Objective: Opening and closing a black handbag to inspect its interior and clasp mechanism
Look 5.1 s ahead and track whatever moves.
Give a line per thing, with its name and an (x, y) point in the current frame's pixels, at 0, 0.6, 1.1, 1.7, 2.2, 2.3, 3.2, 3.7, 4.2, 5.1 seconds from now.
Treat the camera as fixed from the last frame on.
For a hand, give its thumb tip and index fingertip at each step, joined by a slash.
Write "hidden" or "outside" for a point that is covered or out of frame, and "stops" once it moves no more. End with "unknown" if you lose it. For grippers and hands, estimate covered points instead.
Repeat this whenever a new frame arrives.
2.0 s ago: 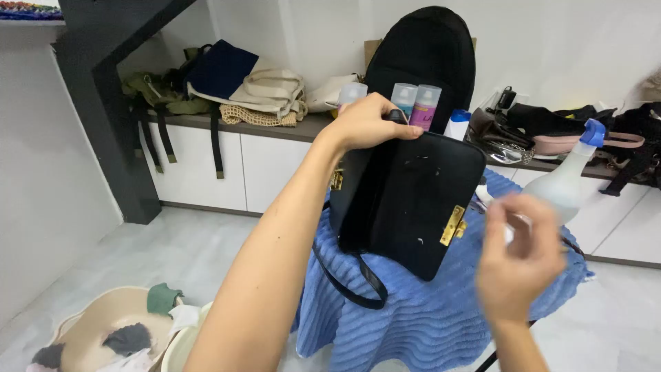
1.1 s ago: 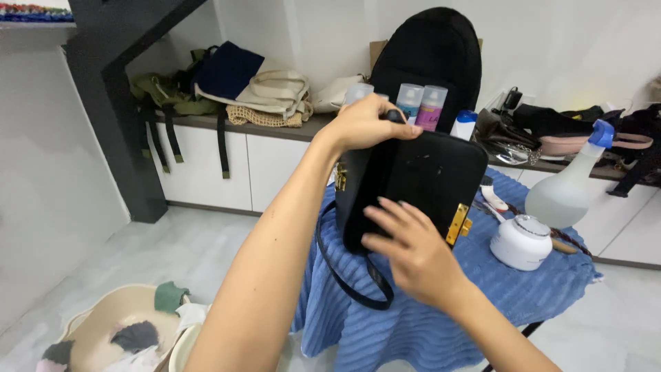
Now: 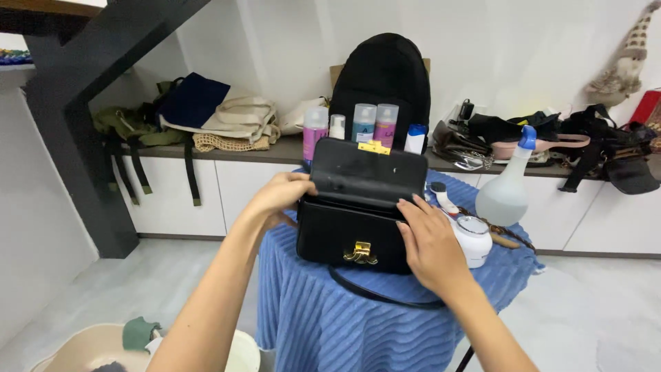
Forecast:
black handbag with gold clasp: (358, 212) (350, 200) (354, 204) (356, 209) (367, 214) (366, 214) (357, 210) (355, 209) (352, 204) (328, 181)
left hand: (321, 190)/(318, 182) (301, 183)/(306, 184) (306, 186)/(310, 179) (307, 188)/(313, 182) (320, 190)/(326, 180) (318, 188)/(324, 180) (309, 186)/(315, 180) (313, 184)/(316, 180) (302, 193)/(301, 201) (309, 194)/(315, 191)
right hand: (401, 225)/(399, 204) (332, 230)/(330, 208) (296, 248)/(305, 216) (422, 208)/(420, 213) (427, 210)/(413, 214) (431, 209)/(416, 216) (422, 230)/(413, 209) (384, 256)/(396, 213) (278, 270)/(284, 229) (338, 246)/(331, 221)

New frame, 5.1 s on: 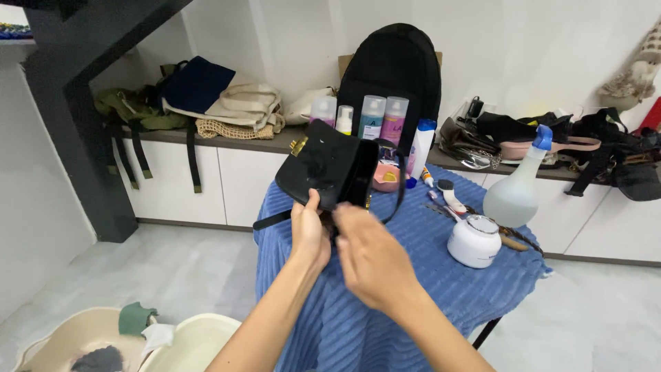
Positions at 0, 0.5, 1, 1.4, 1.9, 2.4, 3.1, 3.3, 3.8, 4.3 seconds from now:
black handbag with gold clasp: (333, 174) (358, 173) (382, 206) (372, 208) (325, 207) (315, 215) (313, 218) (319, 217) (317, 217) (300, 205)
left hand: (313, 186)/(318, 184) (328, 208)/(318, 196) (349, 248)/(343, 186) (328, 196)/(325, 226) (279, 188)/(284, 210) (272, 204)/(299, 205) (272, 206)/(293, 203) (282, 204)/(305, 206) (283, 196)/(293, 213) (257, 195)/(276, 205)
right hand: (342, 240)/(336, 214) (334, 262)/(361, 253) (307, 290)/(346, 259) (333, 294)/(363, 249) (322, 298)/(350, 260) (305, 311)/(333, 240) (320, 304)/(347, 262) (329, 320)/(337, 234) (336, 279)/(344, 265) (339, 294)/(345, 272)

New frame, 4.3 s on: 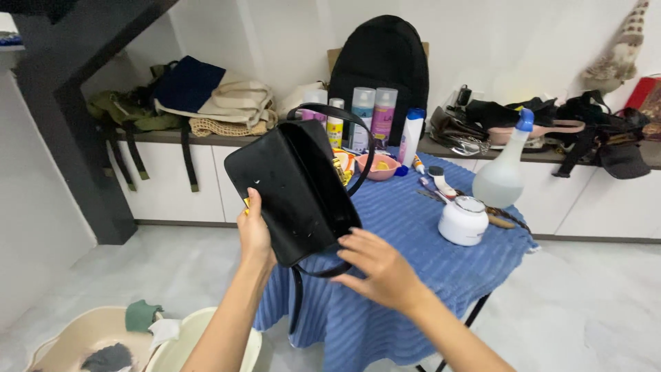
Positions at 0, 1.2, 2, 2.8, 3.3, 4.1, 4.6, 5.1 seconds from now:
black handbag with gold clasp: (294, 194) (360, 193) (358, 217) (362, 219) (361, 219) (361, 221) (359, 213) (359, 216)
left hand: (252, 186)/(270, 195) (376, 255)/(364, 230) (338, 222)/(336, 169) (348, 206)/(334, 175) (331, 194)/(334, 182) (327, 193)/(330, 183) stops
right hand: (334, 274)/(339, 252) (403, 177)/(400, 177) (400, 204)/(394, 204) (447, 195)/(461, 214) (455, 190)/(473, 226) (468, 165)/(453, 190) (339, 219)/(328, 240) (352, 242)/(340, 256)

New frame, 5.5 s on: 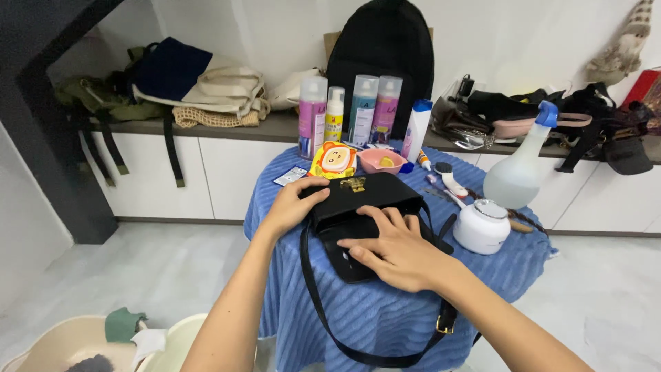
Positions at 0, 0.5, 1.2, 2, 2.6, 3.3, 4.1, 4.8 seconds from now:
right hand: (354, 249)/(341, 250) (376, 253)/(358, 272) (346, 311)/(347, 253) (358, 339)/(351, 275) (343, 321)/(358, 255) (338, 325)/(340, 266) (324, 302)/(341, 240) (331, 286)/(339, 237)

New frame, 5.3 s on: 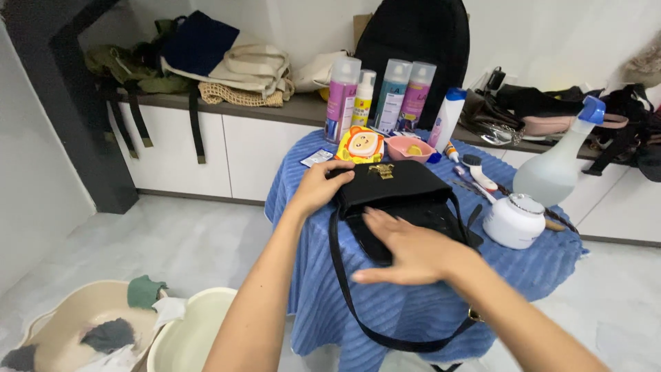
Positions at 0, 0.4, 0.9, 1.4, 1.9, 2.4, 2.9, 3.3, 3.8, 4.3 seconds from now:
right hand: (355, 284)/(365, 221) (345, 284)/(348, 226) (359, 292)/(344, 226) (400, 321)/(374, 286) (393, 223)/(371, 209) (367, 277)/(376, 218) (369, 300)/(360, 238) (364, 312)/(348, 239) (356, 299)/(349, 221) (376, 305)/(352, 240)

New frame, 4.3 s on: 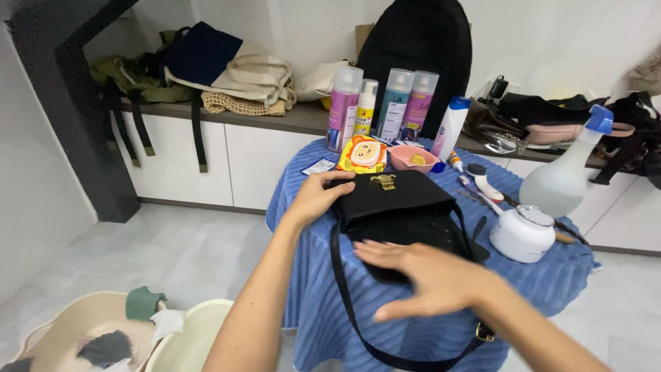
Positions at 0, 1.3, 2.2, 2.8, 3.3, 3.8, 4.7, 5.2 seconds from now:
right hand: (379, 321)/(353, 252) (408, 356)/(376, 273) (403, 317)/(381, 271) (360, 300)/(364, 232) (366, 320)/(362, 228) (373, 346)/(355, 247) (400, 358)/(374, 272) (415, 348)/(384, 273)

